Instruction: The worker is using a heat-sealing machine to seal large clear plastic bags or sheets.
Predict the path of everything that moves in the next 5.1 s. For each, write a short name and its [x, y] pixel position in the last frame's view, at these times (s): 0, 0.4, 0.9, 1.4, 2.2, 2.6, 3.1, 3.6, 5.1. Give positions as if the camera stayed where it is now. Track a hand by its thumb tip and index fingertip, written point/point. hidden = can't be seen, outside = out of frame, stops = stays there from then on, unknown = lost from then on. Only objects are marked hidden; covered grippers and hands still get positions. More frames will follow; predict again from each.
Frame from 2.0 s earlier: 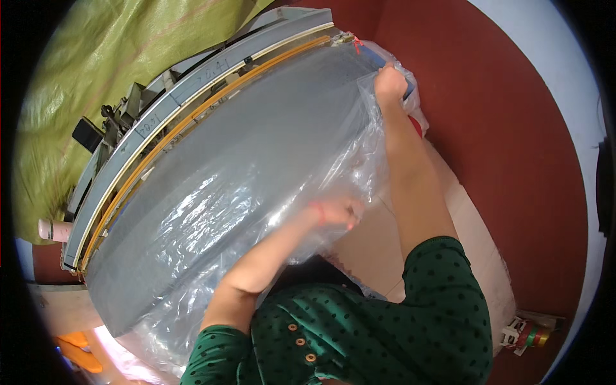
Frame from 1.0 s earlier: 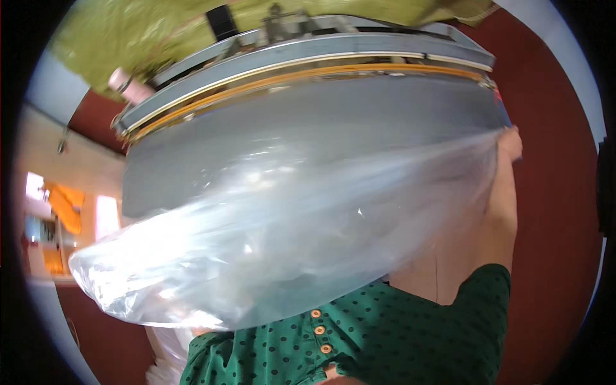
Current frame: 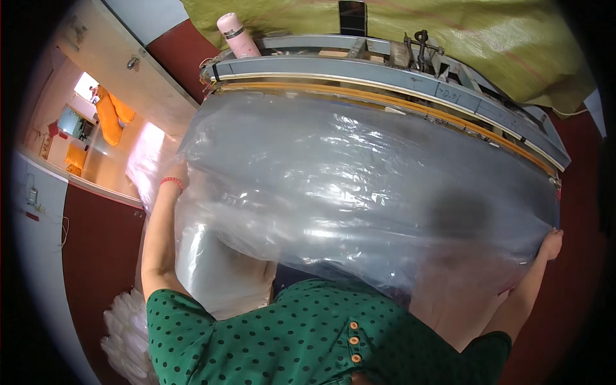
large clear plastic sheet: [346, 207] [344, 203] [348, 215] [397, 193] [392, 179] [347, 180] [339, 197] [377, 211] [385, 184]
left hand: [177, 168]/[184, 156] [275, 156]/[274, 132] [274, 129]/[270, 126] [238, 95]/[241, 97] [237, 87]/[239, 89] [200, 110]/[199, 108] [246, 174]/[235, 154] [317, 204]/[318, 170] [281, 86]/[277, 89]
right hand: [556, 227]/[557, 232] [556, 229]/[558, 234] [575, 254]/[575, 251] [567, 200]/[564, 205] [558, 179]/[559, 180] [407, 89]/[417, 76] [484, 162]/[485, 167] [524, 208]/[524, 212] [516, 147]/[518, 152]

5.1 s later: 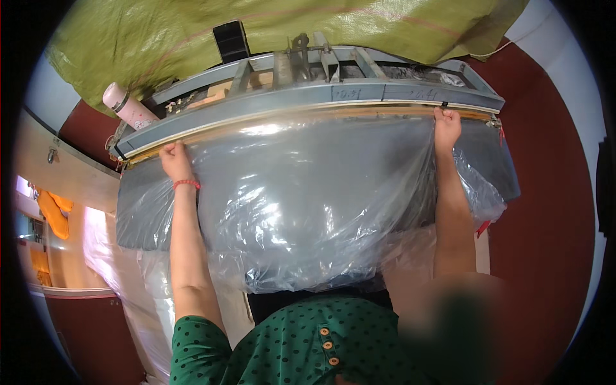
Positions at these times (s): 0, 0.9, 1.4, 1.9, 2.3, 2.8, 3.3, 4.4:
large clear plastic sheet: [313, 202] [311, 265] [272, 269] [276, 228] [290, 216] [364, 214] [368, 265] [300, 233]
left hand: [179, 141]/[177, 145] [252, 203]/[249, 207] [245, 215]/[237, 211] [170, 259]/[164, 251] [162, 200]/[147, 179] [405, 244]/[410, 231] [299, 383]/[331, 383] [158, 218]/[152, 190]
right hand: [440, 108]/[443, 112] [380, 182]/[384, 153] [260, 221]/[252, 220] [488, 141]/[486, 137] [505, 161]/[505, 160] [503, 157]/[501, 160] [501, 157]/[499, 156] [501, 155]/[501, 155]

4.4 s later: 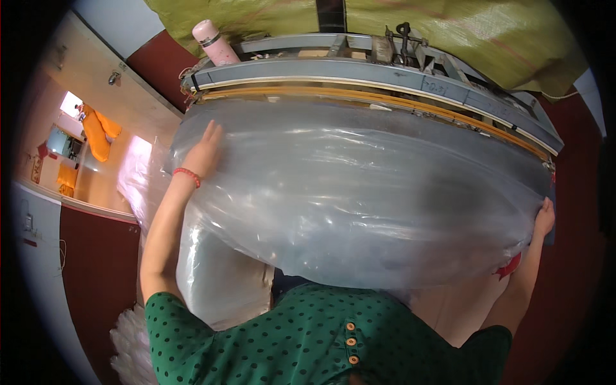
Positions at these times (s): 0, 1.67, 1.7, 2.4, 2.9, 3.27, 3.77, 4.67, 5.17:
large clear plastic sheet: [356, 207] [389, 189] [391, 188] [380, 186] [330, 192] [375, 205] [355, 212] [382, 219] [372, 213]
left hand: [222, 152]/[225, 124] [234, 95]/[236, 102] [235, 94]/[237, 100] [231, 98]/[230, 98] [198, 150]/[193, 142] [262, 244]/[257, 218] [190, 184]/[199, 175] [344, 152]/[345, 134] [236, 100]/[233, 92]
right hand: [548, 199]/[548, 200] [536, 153]/[533, 156] [535, 151]/[532, 155] [537, 143]/[538, 144] [425, 129]/[428, 133] [529, 192]/[531, 195] [531, 196]/[533, 199] [541, 210]/[542, 213] [540, 209]/[540, 212]

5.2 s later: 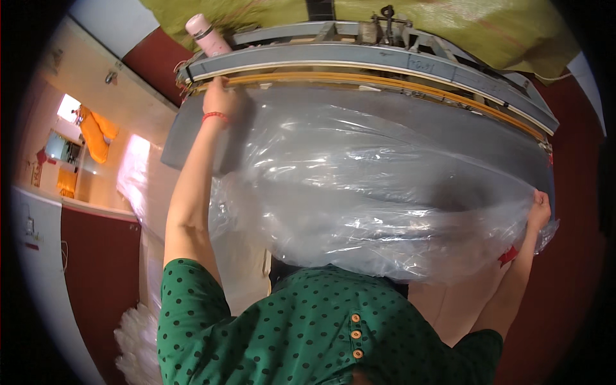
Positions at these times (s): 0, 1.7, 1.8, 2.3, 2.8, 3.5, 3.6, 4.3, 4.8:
large clear plastic sheet: [366, 193] [378, 188] [372, 176] [377, 165] [375, 166] [359, 203] [354, 213] [394, 203] [339, 165]
left hand: [229, 88]/[226, 81] [282, 98]/[279, 96] [256, 85]/[255, 88] [235, 78]/[235, 84] [221, 83]/[217, 86] [275, 126]/[284, 131] [277, 136]/[291, 139] [224, 217]/[231, 215] [205, 134]/[194, 118]
right hand: [537, 190]/[538, 194] [552, 193]/[552, 196] [554, 169]/[552, 169] [520, 123]/[519, 128] [526, 128]/[528, 129] [477, 139]/[481, 130] [386, 135]/[390, 109] [561, 103]/[552, 101] [548, 183]/[547, 189]

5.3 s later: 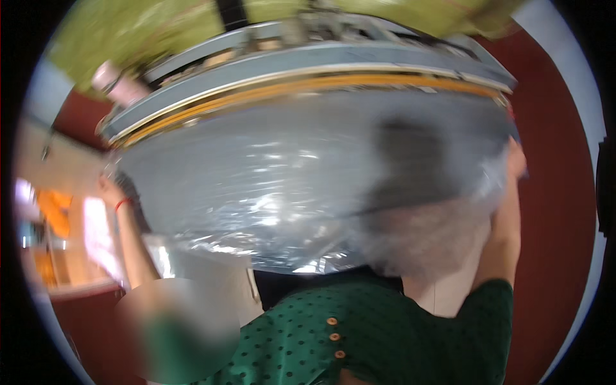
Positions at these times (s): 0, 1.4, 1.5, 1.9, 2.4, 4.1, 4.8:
large clear plastic sheet: [322, 193] [360, 229] [351, 224] [323, 208] [299, 225] [339, 179] [338, 172]
left hand: [103, 175]/[103, 172] [265, 275]/[269, 269] [221, 268]/[223, 264] [297, 288]/[281, 258] [74, 241]/[70, 229] [143, 130]/[151, 137] [145, 133]/[146, 135]
right hand: [512, 139]/[511, 142] [510, 142]/[510, 143] [510, 142]/[510, 144] [510, 139]/[512, 143] [511, 140]/[512, 144] [515, 116]/[514, 118] [495, 98]/[497, 100]

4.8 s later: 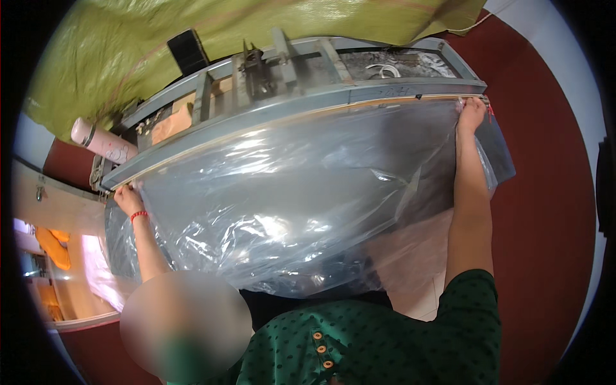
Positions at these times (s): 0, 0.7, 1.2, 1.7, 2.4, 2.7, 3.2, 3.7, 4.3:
large clear plastic sheet: [303, 207] [249, 233] [301, 216] [273, 227] [280, 224] [283, 219] [291, 200] [301, 199] [326, 213]
left hand: [125, 184]/[127, 186] [123, 246]/[120, 241] [209, 304]/[187, 283] [145, 219]/[146, 219] [171, 211]/[161, 197] [151, 192]/[143, 189] [126, 182]/[129, 185] [124, 186]/[129, 185] [142, 275]/[133, 271]
right hand: [466, 96]/[468, 97] [324, 129]/[328, 131] [463, 143]/[465, 143] [462, 142]/[464, 143] [462, 143]/[465, 145] [464, 141]/[465, 144] [440, 95]/[439, 97] [447, 95]/[449, 96] [492, 207]/[493, 207]

